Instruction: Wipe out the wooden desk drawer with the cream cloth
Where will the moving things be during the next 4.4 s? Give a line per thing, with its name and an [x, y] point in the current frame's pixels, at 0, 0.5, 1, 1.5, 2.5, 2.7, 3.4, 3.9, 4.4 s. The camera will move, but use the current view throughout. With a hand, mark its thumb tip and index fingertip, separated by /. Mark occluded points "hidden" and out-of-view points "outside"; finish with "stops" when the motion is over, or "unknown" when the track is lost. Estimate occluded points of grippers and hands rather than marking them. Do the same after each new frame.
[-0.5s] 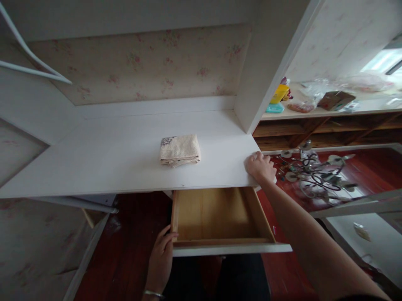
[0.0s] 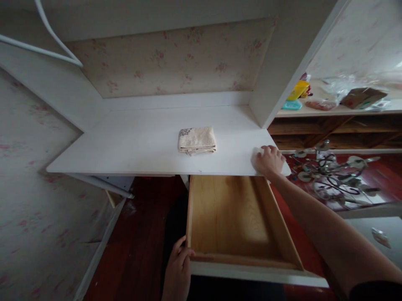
cream cloth with floral print: [197, 140] [196, 140] [200, 149] [205, 154] [214, 190] [228, 192] [242, 217] [228, 230] [210, 201]
left hand: [186, 253]/[194, 256] [184, 265]/[193, 263] [184, 263]/[192, 262] [184, 262]/[192, 267] unknown
right hand: [260, 154]/[262, 148] [200, 156]/[197, 145] [210, 163]/[202, 158] [205, 174]/[200, 157] [206, 206]/[207, 192] [227, 193]/[225, 188] [248, 226]/[240, 210] [225, 246]/[223, 226] [200, 209]/[199, 195]

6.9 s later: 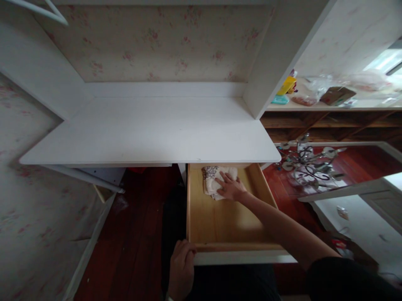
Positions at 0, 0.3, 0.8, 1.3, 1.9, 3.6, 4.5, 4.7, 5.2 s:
cream cloth with floral print: [219, 181] [238, 191] [233, 214] [208, 208] [204, 191] hidden [212, 194] [205, 183] [242, 179]
right hand: [219, 191]/[216, 180] [244, 206]/[237, 191] [242, 237]/[231, 217] [221, 216]/[207, 211] [205, 193]/[199, 194] unknown

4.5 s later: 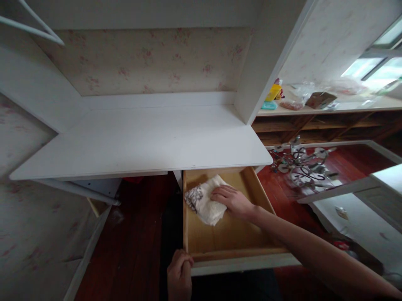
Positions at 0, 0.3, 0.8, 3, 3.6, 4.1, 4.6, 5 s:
cream cloth with floral print: [207, 199] [201, 189] [238, 183] [192, 186] [193, 185] [225, 182] [247, 198] [247, 236]
right hand: [221, 202]/[211, 199] [201, 192]/[200, 193] [238, 183]/[238, 185] [190, 192]/[189, 188] [202, 189]/[193, 189] [227, 183]/[225, 183] [248, 203]/[247, 207] [261, 241]/[255, 240]

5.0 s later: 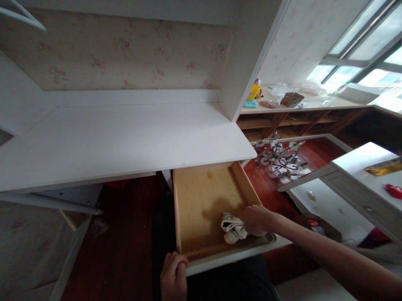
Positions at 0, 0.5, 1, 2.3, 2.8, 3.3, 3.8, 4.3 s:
cream cloth with floral print: [237, 227] [190, 224] [183, 185] [230, 185] [210, 195] [186, 207] [186, 188] [182, 195]
left hand: [181, 259]/[188, 269] [180, 260]/[187, 267] [181, 259]/[187, 267] [181, 259]/[187, 268] [181, 258]/[187, 268] [181, 259]/[187, 267] [181, 258]/[188, 267] [179, 265]/[178, 260]
right hand: [251, 230]/[245, 229] [189, 224]/[185, 222] [181, 185]/[179, 181] [233, 189]/[231, 189] unknown

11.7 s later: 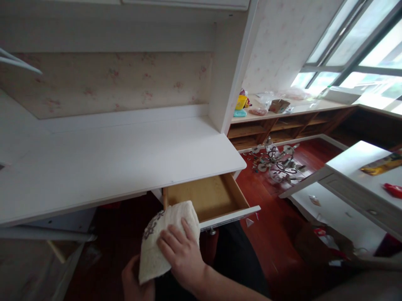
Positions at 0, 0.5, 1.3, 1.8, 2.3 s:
cream cloth with floral print: [165, 236] [263, 200] [230, 194] [222, 186] [228, 181]
wooden desk drawer with white front: [204, 204] [204, 205] [200, 184] stops
left hand: [151, 264]/[140, 256] [179, 231]/[175, 212] [173, 182]/[176, 172] [153, 169]/[149, 164] [154, 168]/[150, 164]
right hand: [162, 252]/[155, 244] [273, 216]/[271, 203] [231, 193]/[228, 190] [219, 183]/[219, 180] [224, 178]/[225, 174]

